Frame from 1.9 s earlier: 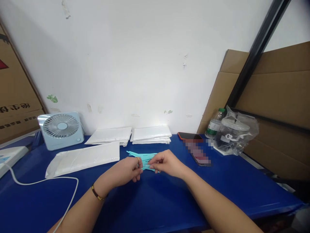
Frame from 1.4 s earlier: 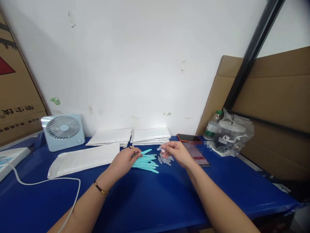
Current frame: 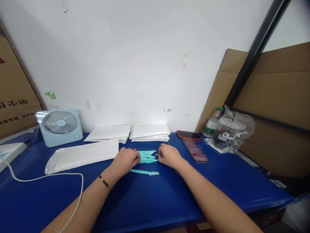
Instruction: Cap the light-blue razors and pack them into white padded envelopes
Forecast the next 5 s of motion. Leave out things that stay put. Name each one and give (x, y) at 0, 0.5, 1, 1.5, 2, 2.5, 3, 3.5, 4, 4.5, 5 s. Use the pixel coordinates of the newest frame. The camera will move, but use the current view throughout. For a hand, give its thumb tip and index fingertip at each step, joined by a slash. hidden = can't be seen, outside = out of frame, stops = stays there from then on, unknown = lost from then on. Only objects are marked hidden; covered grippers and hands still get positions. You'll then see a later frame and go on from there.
light-blue razor: (144, 172) (144, 172) (144, 172) (144, 172) (144, 172) (148, 182) (146, 184) (142, 184) stops
light-blue razor: hidden (144, 152) (147, 153) (149, 157) (146, 173) (146, 173) (150, 175) (143, 177) stops
light-blue razor: hidden hidden hidden hidden (148, 165) (148, 167) (150, 170) (145, 171) stops
left hand: (141, 160)/(138, 163) (140, 150)/(137, 156) (140, 151)/(139, 156) (145, 157)/(142, 163) (144, 169)/(147, 166) (143, 184)/(149, 167) (146, 193)/(152, 172) (138, 161)/(138, 159) (136, 157)/(136, 160) (139, 152)/(138, 155) (140, 152)/(140, 155)
right hand: (162, 155)/(161, 156) (162, 149)/(160, 148) (160, 148)/(158, 148) (159, 156)/(157, 155) (171, 163)/(169, 165) (167, 165)/(165, 164) (161, 169)/(158, 170) (172, 155)/(169, 155) (164, 156)/(163, 156) (163, 145)/(162, 144) (159, 147)/(160, 151)

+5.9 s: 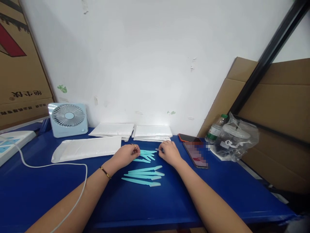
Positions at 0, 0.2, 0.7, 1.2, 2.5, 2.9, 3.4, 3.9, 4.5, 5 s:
right hand: (161, 150)/(160, 151) (162, 146)/(162, 145) (159, 151)/(158, 148) (157, 156)/(156, 153) (160, 153)/(160, 151) (159, 155)/(159, 152) (165, 155)/(163, 154) (163, 150)/(163, 151) (156, 154)/(157, 152) (162, 154)/(162, 154)

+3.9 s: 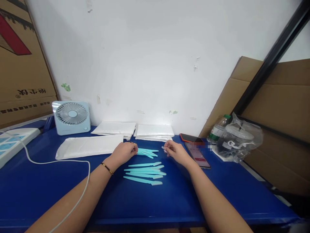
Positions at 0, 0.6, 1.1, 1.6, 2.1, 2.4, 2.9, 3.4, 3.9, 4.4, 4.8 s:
left hand: (136, 152)/(136, 154) (142, 152)/(142, 153) (144, 157)/(143, 157) (139, 153)/(138, 155) (142, 152)/(140, 154) (143, 157)/(142, 157) (139, 153)/(137, 154) (142, 152)/(140, 153) (143, 153)/(143, 153) (138, 148)/(136, 152) (139, 146)/(138, 150)
right hand: (165, 149)/(165, 150) (158, 153)/(159, 151) (164, 153)/(163, 153) (169, 153)/(168, 154) (161, 155)/(159, 156) (165, 153)/(163, 154) (174, 154)/(173, 154) (162, 154)/(161, 155) (167, 150)/(163, 150) (168, 155)/(164, 154) (167, 152)/(167, 151)

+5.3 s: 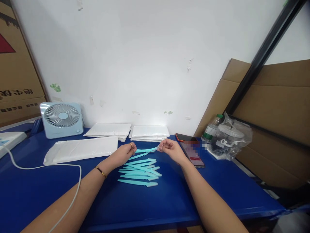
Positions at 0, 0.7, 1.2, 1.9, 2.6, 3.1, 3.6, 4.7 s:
bunch of light-blue razors: (140, 172) (140, 172) (140, 172) (140, 172) (140, 172) (140, 172) (140, 172) (146, 184)
left hand: (136, 149)/(135, 153) (139, 157)/(138, 156) (141, 158)/(138, 159) (136, 153)/(134, 157) (141, 154)/(140, 158) (141, 157)/(141, 152) (142, 159)/(142, 152) (140, 187)/(142, 179)
right hand: (160, 148)/(161, 147) (162, 162)/(161, 160) (161, 160)/(161, 160) (164, 154)/(163, 155) (157, 155)/(154, 156) (168, 153)/(166, 153) (160, 154)/(157, 152) (152, 190)/(150, 181)

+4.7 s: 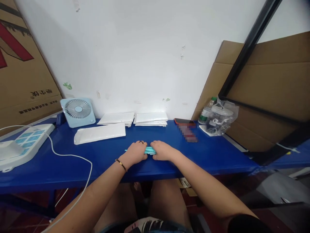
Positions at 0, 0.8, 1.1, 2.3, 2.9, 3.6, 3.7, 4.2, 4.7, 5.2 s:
bunch of light-blue razors: (149, 151) (148, 143) (149, 146) (161, 125) (160, 130) (163, 127) (161, 128) (169, 120) (165, 110) (150, 114)
white padded envelope: (100, 133) (100, 133) (100, 133) (99, 134) (146, 144) (149, 138) (146, 142) (143, 152) (142, 144) (139, 142)
left hand: (145, 154)/(146, 150) (152, 146)/(150, 145) (156, 150)/(154, 149) (122, 138)/(125, 125) (143, 159)/(152, 158) (138, 141)/(141, 127) (131, 131)/(138, 125) (139, 131)/(151, 128) (148, 133)/(162, 132) (142, 128)/(156, 124)
right hand: (154, 156)/(153, 151) (142, 138)/(141, 138) (145, 141)/(145, 134) (154, 123)/(155, 122) (152, 127)/(155, 131) (155, 129)/(159, 129) (154, 131)/(157, 131) (161, 116)/(161, 122) (160, 105)/(154, 109) (151, 103)/(145, 102)

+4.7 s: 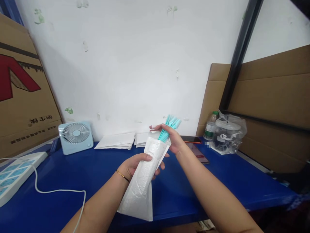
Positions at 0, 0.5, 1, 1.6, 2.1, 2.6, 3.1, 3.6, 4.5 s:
bunch of light-blue razors: (168, 129) (151, 136) hidden hidden hidden hidden hidden hidden hidden
white padded envelope: (144, 176) (141, 172) (143, 162) (133, 171) (151, 134) (153, 133) stops
white padded envelope: (116, 140) (116, 140) (116, 140) (116, 140) (116, 140) (115, 141) (122, 147) (128, 148) (130, 136)
left hand: (151, 159)/(167, 156) (143, 153)/(159, 147) (141, 147)/(153, 145) (146, 151)/(154, 154) (126, 146)/(128, 146) (123, 146)/(122, 145) (116, 141)/(119, 140) (117, 142)/(121, 140) (139, 134)/(131, 125)
right hand: (161, 125)/(156, 130) (152, 123)/(146, 123) (149, 128)/(150, 129) (150, 143)/(148, 144) (163, 128)/(164, 129) (130, 142)/(131, 141) (139, 154)/(138, 152) (146, 148)/(145, 148) (154, 145)/(151, 148)

